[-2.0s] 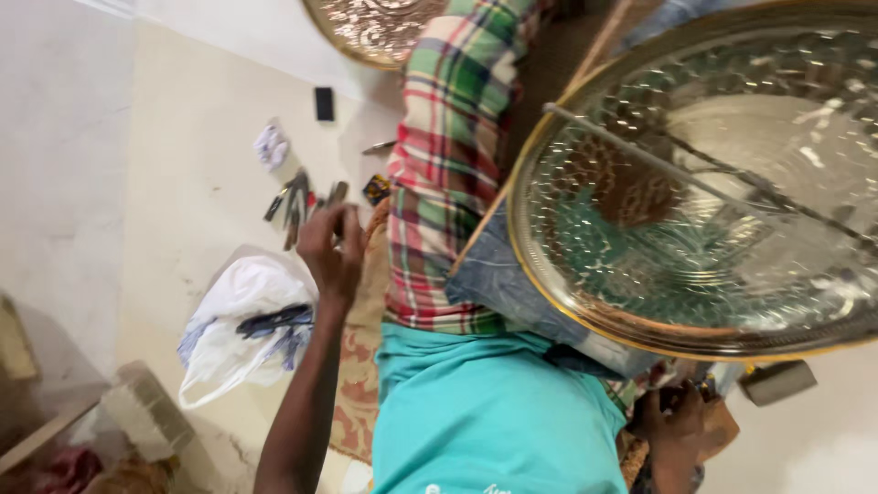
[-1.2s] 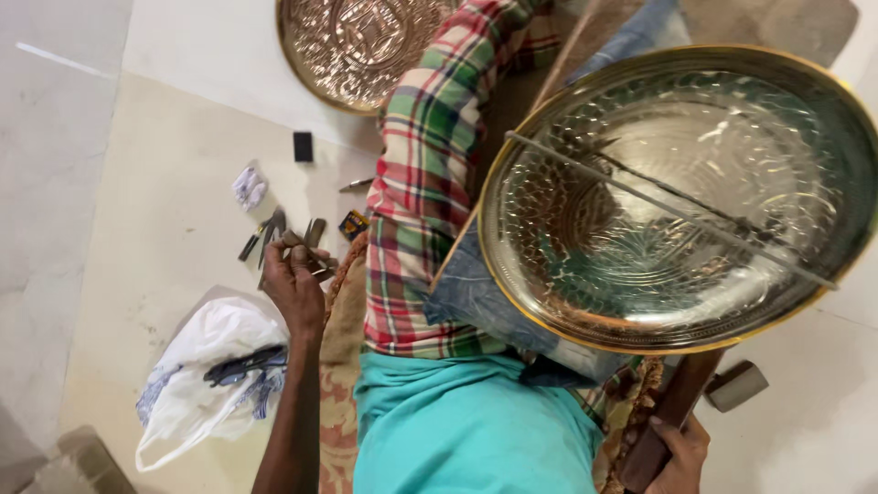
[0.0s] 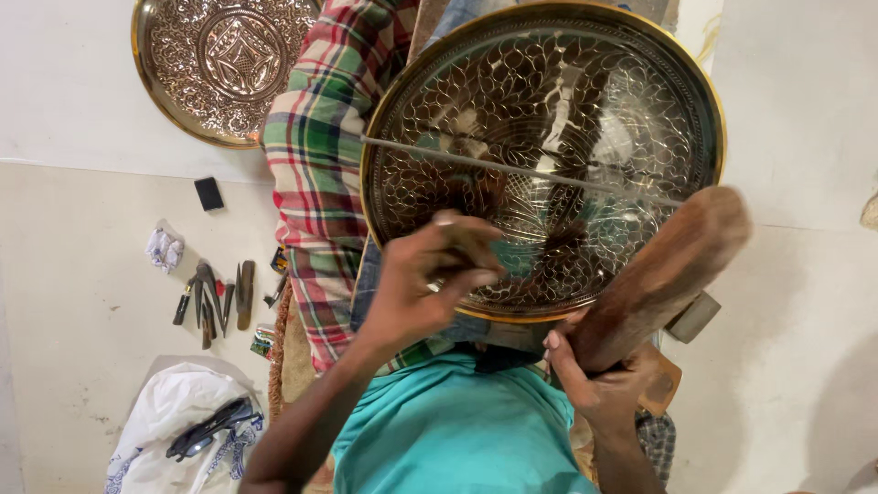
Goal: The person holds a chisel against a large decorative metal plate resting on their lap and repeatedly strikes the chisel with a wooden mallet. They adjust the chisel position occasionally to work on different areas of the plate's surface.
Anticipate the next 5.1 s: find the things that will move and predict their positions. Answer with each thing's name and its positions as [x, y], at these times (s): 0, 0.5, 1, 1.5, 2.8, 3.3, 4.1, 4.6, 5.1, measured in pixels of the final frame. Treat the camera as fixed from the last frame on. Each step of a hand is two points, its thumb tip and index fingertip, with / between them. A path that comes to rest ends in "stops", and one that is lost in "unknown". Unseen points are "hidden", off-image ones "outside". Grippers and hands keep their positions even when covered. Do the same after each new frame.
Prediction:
wooden mallet: [658, 281] [598, 307] [584, 267] [662, 263] [579, 282] [734, 292] [639, 298] [625, 295] [737, 321]
small metal chisel: [473, 252] [515, 259] [518, 267] [524, 268] [521, 272] [439, 209] [544, 277] stops
left hand: [483, 273]/[491, 232] [462, 274]/[524, 242] [466, 276]/[515, 255] [471, 278]/[519, 255] [480, 281]/[532, 257] [454, 232]/[450, 198] [482, 272]/[538, 257] stops
right hand: [558, 332]/[569, 326] [560, 344]/[575, 328] [581, 332]/[602, 318] [620, 322]/[624, 316] [610, 342]/[622, 324] [611, 308]/[653, 288] [602, 341]/[614, 333] [623, 342]/[631, 329] [620, 327]/[641, 329]

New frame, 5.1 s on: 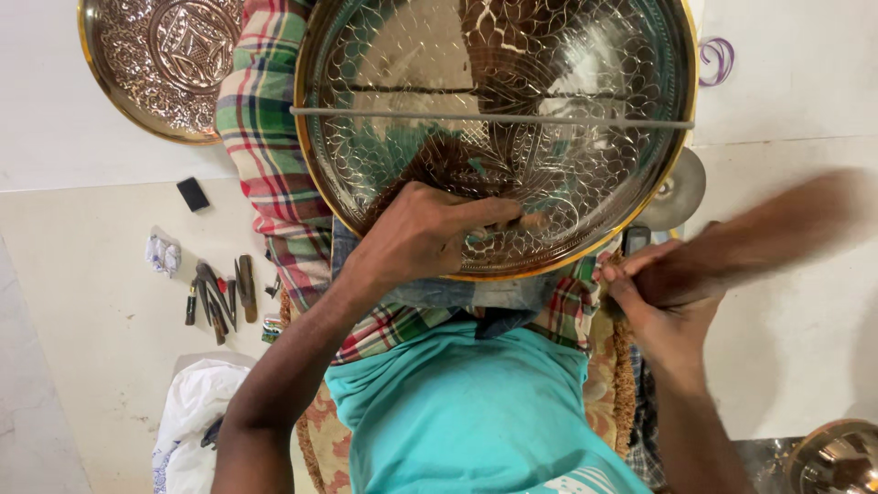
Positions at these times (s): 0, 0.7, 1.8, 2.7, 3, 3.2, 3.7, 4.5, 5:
wooden mallet: [748, 242] [591, 222] [584, 200] [590, 215] [692, 245] [622, 232] [611, 212] [581, 219] [699, 160]
small metal chisel: [519, 224] [518, 220] [518, 217] [518, 218] [506, 199] [515, 212] [517, 221] [511, 216] [508, 212]
left hand: [456, 231]/[515, 200] [452, 232]/[517, 201] [455, 230]/[514, 194] [457, 232]/[517, 203] [459, 204]/[513, 185] [461, 222]/[515, 195] [459, 230]/[521, 202] stops
right hand: [615, 266]/[639, 266] [612, 288]/[634, 276] [600, 276]/[618, 251] [598, 281]/[615, 263] [597, 282]/[608, 279] [562, 308]/[581, 290] [593, 274]/[615, 256] [559, 289]/[574, 266] [611, 250]/[629, 237]

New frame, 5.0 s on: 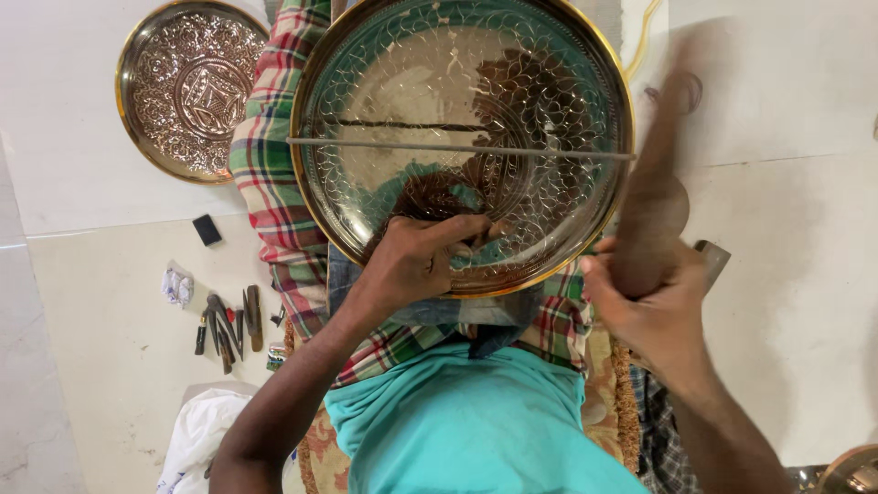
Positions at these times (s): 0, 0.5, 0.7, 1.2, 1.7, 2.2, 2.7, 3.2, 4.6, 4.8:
wooden mallet: [658, 178] [590, 182] [613, 200] [544, 225] [618, 229] [668, 260] [622, 264] [527, 219] [551, 210] [543, 212]
small metal chisel: [488, 233] [485, 235] [488, 234] [487, 236] [485, 237] [463, 214] [486, 228] [471, 239] [493, 229] [494, 228]
left hand: [443, 253]/[484, 223] [440, 247]/[484, 216] [445, 255]/[484, 219] [437, 255]/[484, 221] [439, 253]/[483, 225] [443, 232]/[477, 198] [447, 235]/[490, 209] [447, 239]/[482, 224] [442, 245]/[486, 211] [447, 253]/[488, 213]
right hand: [587, 265]/[603, 253] [584, 265]/[594, 233] [579, 262]/[595, 245] [583, 297]/[600, 264] [566, 296]/[581, 280] [583, 293]/[597, 279] [566, 327]/[578, 287] [604, 293]/[607, 251] [589, 282]/[604, 254] [583, 286]/[604, 255]

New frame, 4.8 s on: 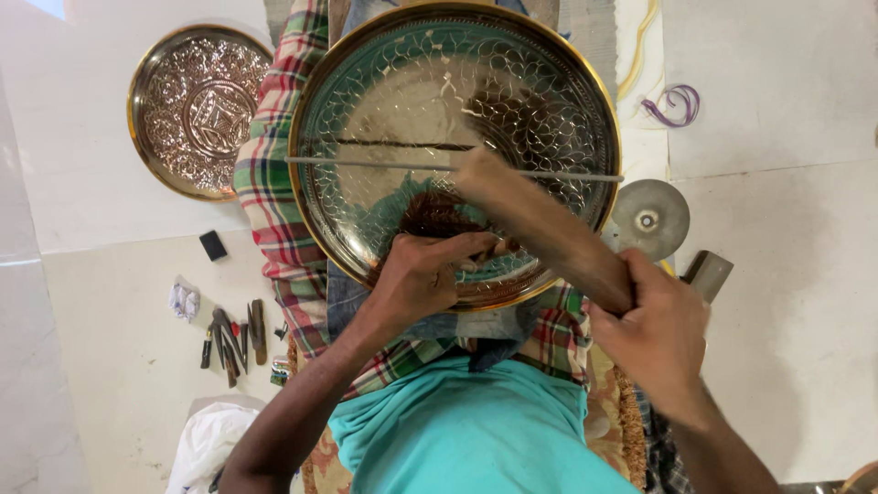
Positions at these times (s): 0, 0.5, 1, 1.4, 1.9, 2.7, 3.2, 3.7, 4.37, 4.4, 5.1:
wooden mallet: [546, 231] [589, 232] [655, 203] [555, 224] [721, 225] [558, 187] [506, 190] [528, 210] [530, 176] [539, 172] [555, 170]
small metal chisel: [497, 248] [498, 253] [498, 249] [500, 250] [453, 210] [475, 242] [472, 242] [457, 241] [490, 259] stops
left hand: [450, 273]/[490, 234] [447, 271]/[492, 237] [462, 259]/[495, 231] [469, 263]/[498, 241] [452, 238]/[464, 202] [437, 257]/[474, 226] [437, 263]/[472, 222] [466, 268]/[466, 230] [456, 276]/[489, 251] [456, 277]/[489, 251] [450, 280]/[484, 256]
right hand: [587, 305]/[608, 274] [587, 289]/[598, 268] [581, 279]/[589, 282] [584, 297]/[592, 275] [583, 316]/[600, 304] [556, 300]/[582, 279] [560, 292]/[572, 242] [544, 312]/[561, 278] [575, 296]/[583, 263] [577, 295]/[585, 268] [588, 281]/[597, 244]

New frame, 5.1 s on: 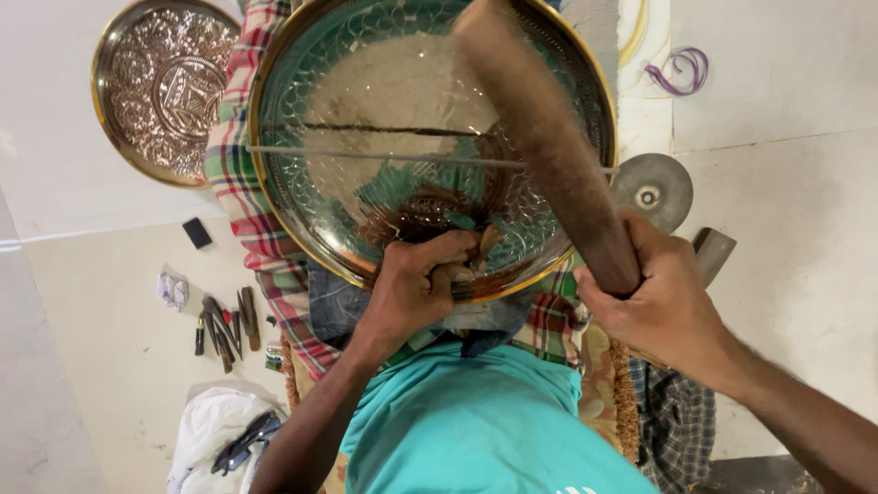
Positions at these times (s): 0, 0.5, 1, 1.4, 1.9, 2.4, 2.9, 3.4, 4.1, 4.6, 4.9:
wooden mallet: [551, 148] [494, 223] [497, 226] [579, 142] [511, 218] [509, 218] [523, 219] [552, 204] [532, 169] [594, 145] [495, 216]
right hand: [586, 270]/[597, 229] [590, 306]/[595, 258] [598, 308]/[600, 261] [587, 270]/[605, 235] [587, 303]/[596, 266] [575, 300]/[583, 267] [586, 302]/[595, 266] [541, 306]/[557, 284] [578, 274]/[593, 242] [573, 272]/[588, 235] [584, 303]/[594, 255]

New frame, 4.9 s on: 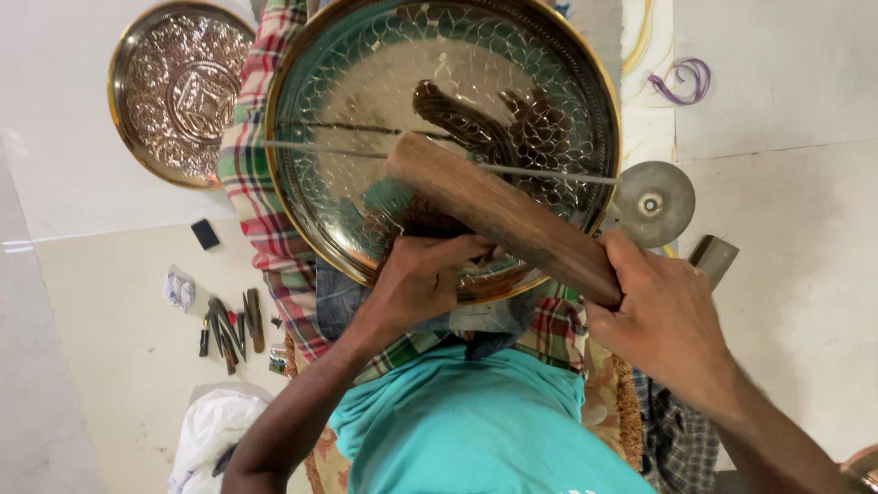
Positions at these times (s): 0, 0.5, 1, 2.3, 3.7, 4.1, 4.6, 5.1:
wooden mallet: [505, 220] [512, 205] [492, 210] [527, 184] [484, 197] [496, 198] [530, 198] [552, 206]
small metal chisel: [490, 255] [490, 250] [481, 254] [495, 240] [475, 243] [485, 238] [493, 237] [502, 239]
left hand: [447, 264]/[484, 241] [444, 259]/[487, 231] [441, 262]/[487, 231] [443, 260]/[483, 226] [440, 249]/[482, 217] [442, 252]/[478, 219] [446, 256]/[485, 218] [453, 265]/[490, 221]
right hand: [593, 308]/[603, 260] [592, 300]/[603, 260] [578, 299]/[590, 247] [583, 279]/[592, 253] [576, 285]/[585, 238] [584, 291]/[595, 244] [584, 292]/[599, 250] [583, 291]/[598, 259]

